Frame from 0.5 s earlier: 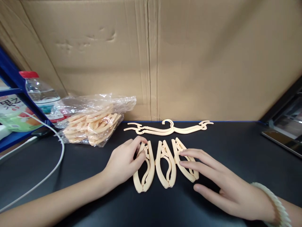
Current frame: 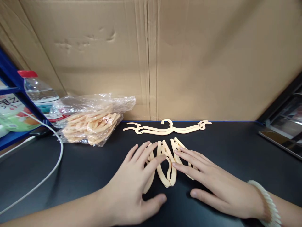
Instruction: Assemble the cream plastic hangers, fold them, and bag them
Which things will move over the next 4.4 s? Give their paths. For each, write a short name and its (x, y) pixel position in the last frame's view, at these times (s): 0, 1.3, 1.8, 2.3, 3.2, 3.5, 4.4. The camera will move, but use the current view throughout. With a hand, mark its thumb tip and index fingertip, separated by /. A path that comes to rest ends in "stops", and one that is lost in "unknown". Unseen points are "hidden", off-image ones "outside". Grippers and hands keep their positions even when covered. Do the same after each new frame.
cream folding hanger: (148, 167) (146, 160) stops
cream folding hanger: (166, 164) (165, 157) stops
cream folding hanger: (184, 159) (183, 152) stops
cream folding hanger: (169, 131) (169, 131) (170, 132) (172, 131) (186, 121) (178, 127) (170, 132)
left hand: (160, 190)/(166, 157) (155, 161)/(161, 144) (141, 142)/(146, 132) (141, 142)/(146, 132) (134, 131)/(132, 125) (133, 136)/(125, 121) (148, 152)/(159, 142)
right hand: (193, 192)/(174, 165) (188, 166)/(176, 143) (194, 137)/(188, 128) (192, 136)/(190, 137) (204, 135)/(204, 135) (201, 140)/(199, 140) (199, 148)/(189, 142)

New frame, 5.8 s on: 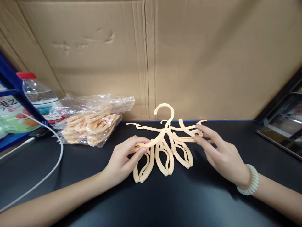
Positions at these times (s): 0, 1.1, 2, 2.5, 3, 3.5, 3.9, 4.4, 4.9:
cream folding hanger: (166, 131) (172, 138) (175, 152) (171, 171) (171, 170) (171, 168) (172, 173) (171, 174) (171, 177)
left hand: (145, 148)/(150, 144) (146, 150)/(151, 148) (150, 147)/(144, 153) (159, 163)/(152, 170) (162, 165)/(154, 171) (163, 172)/(157, 174) (166, 173)/(166, 174) (164, 172)/(160, 178) (165, 174)/(164, 179)
right hand: (212, 142)/(194, 136) (200, 144)/(199, 145) (213, 132)/(210, 129) (202, 162)/(191, 133) (199, 200)/(179, 171) (197, 198)/(180, 167) (197, 217)/(169, 175) (200, 213)/(179, 174) (198, 219)/(175, 178)

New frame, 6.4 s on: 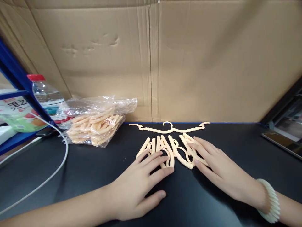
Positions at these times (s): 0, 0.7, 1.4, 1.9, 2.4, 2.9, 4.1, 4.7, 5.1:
cream folding hanger: (196, 150) (197, 147) (205, 153) (203, 151) (204, 149) (204, 155) stops
cream folding hanger: (172, 130) (172, 130) (172, 130) (172, 130) (172, 130) (172, 130) (183, 117) (174, 134) (174, 137)
left hand: (161, 193)/(176, 171) (160, 192)/(175, 170) (160, 191)/(175, 170) (160, 191)/(174, 170) (159, 190)/(174, 171) (159, 190)/(174, 171) (150, 161)/(157, 151) (148, 157)/(143, 131) (153, 165)/(159, 150)
right hand: (196, 161)/(187, 143) (200, 155)/(190, 140) (200, 158)/(199, 146) (204, 159)/(189, 145) (196, 163)/(192, 148) (200, 147)/(194, 137) (209, 128)/(206, 129) (211, 142)/(206, 141) (210, 145)/(205, 144)

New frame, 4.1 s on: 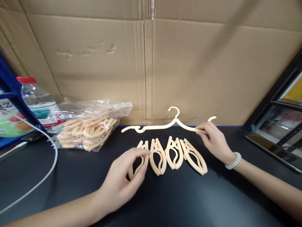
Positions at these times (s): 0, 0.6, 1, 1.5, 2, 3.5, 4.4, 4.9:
cream folding hanger: (175, 121) (167, 138) (166, 140) (165, 142) (166, 156) (165, 182) (165, 193) (164, 188)
left hand: (143, 163)/(150, 153) (142, 159)/(137, 135) (146, 167)/(151, 153) (144, 162)/(146, 160) (145, 156)/(140, 161) (158, 174)/(148, 183) (162, 179)/(159, 184) (161, 177)/(157, 181)
right hand: (199, 131)/(196, 132) (200, 144)/(195, 143) (198, 147)/(194, 146) (199, 146)/(195, 143) (203, 144)/(192, 141) (182, 207)/(167, 195) outside/(166, 193) (187, 203)/(173, 178)

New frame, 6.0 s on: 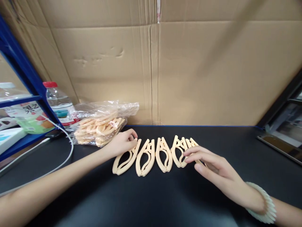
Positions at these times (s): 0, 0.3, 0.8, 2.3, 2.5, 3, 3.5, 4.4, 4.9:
cream folding hanger: (146, 158) (146, 158) (148, 158) (158, 139) stops
cream folding hanger: (180, 151) (180, 151) (181, 151) (183, 134) stops
cream folding hanger: (195, 148) (195, 148) (198, 150) (201, 139) (201, 139) (201, 139) (197, 139) (206, 142) (208, 133)
cream folding hanger: (126, 157) (128, 156) (133, 152) (148, 135) stops
clear plastic bag: (107, 110) (107, 110) (107, 110) (105, 113) (109, 114) (184, 181) (186, 184) (182, 182) (180, 179)
left hand: (138, 141)/(137, 140) (141, 142)/(139, 137) (152, 186)/(153, 155) (114, 121)/(114, 110) (116, 128)/(120, 133) (145, 204)/(167, 207) (159, 190)/(174, 176) (159, 206)/(179, 200) (158, 203)/(177, 194)
right hand: (195, 166)/(188, 166) (195, 162)/(186, 157) (189, 185)/(178, 157) (185, 168)/(176, 158) (188, 164)/(179, 158) (203, 143)/(195, 140) (205, 137)/(190, 129) (218, 143)/(210, 143) (223, 132)/(219, 126)

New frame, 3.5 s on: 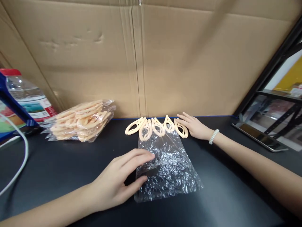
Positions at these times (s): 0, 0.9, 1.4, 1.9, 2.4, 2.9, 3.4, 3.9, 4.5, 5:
cream folding hanger: (181, 129) (188, 130) (187, 121) (205, 131) (176, 178) (168, 153) (168, 151) (170, 156) (165, 149) (162, 148)
clear plastic bag: (165, 165) (163, 165) (161, 163) (159, 163) (159, 160) (154, 162) (153, 163) (155, 167) stops
left hand: (142, 174)/(155, 160) (142, 188)/(159, 180) (141, 185)/(158, 175) (141, 185)/(159, 174) (139, 186)/(159, 171) (140, 186)/(160, 173) (141, 189)/(161, 175) (143, 195)/(163, 180) (143, 196)/(163, 182) (143, 194)/(163, 180)
right hand: (188, 126)/(175, 120) (197, 130)/(191, 131) (199, 119)/(197, 115) (221, 131)/(223, 125) (200, 196)/(185, 195) (179, 177)/(170, 174) (178, 172)/(166, 160) (185, 181)/(165, 179) (174, 167)/(167, 166) (173, 176)/(171, 178)

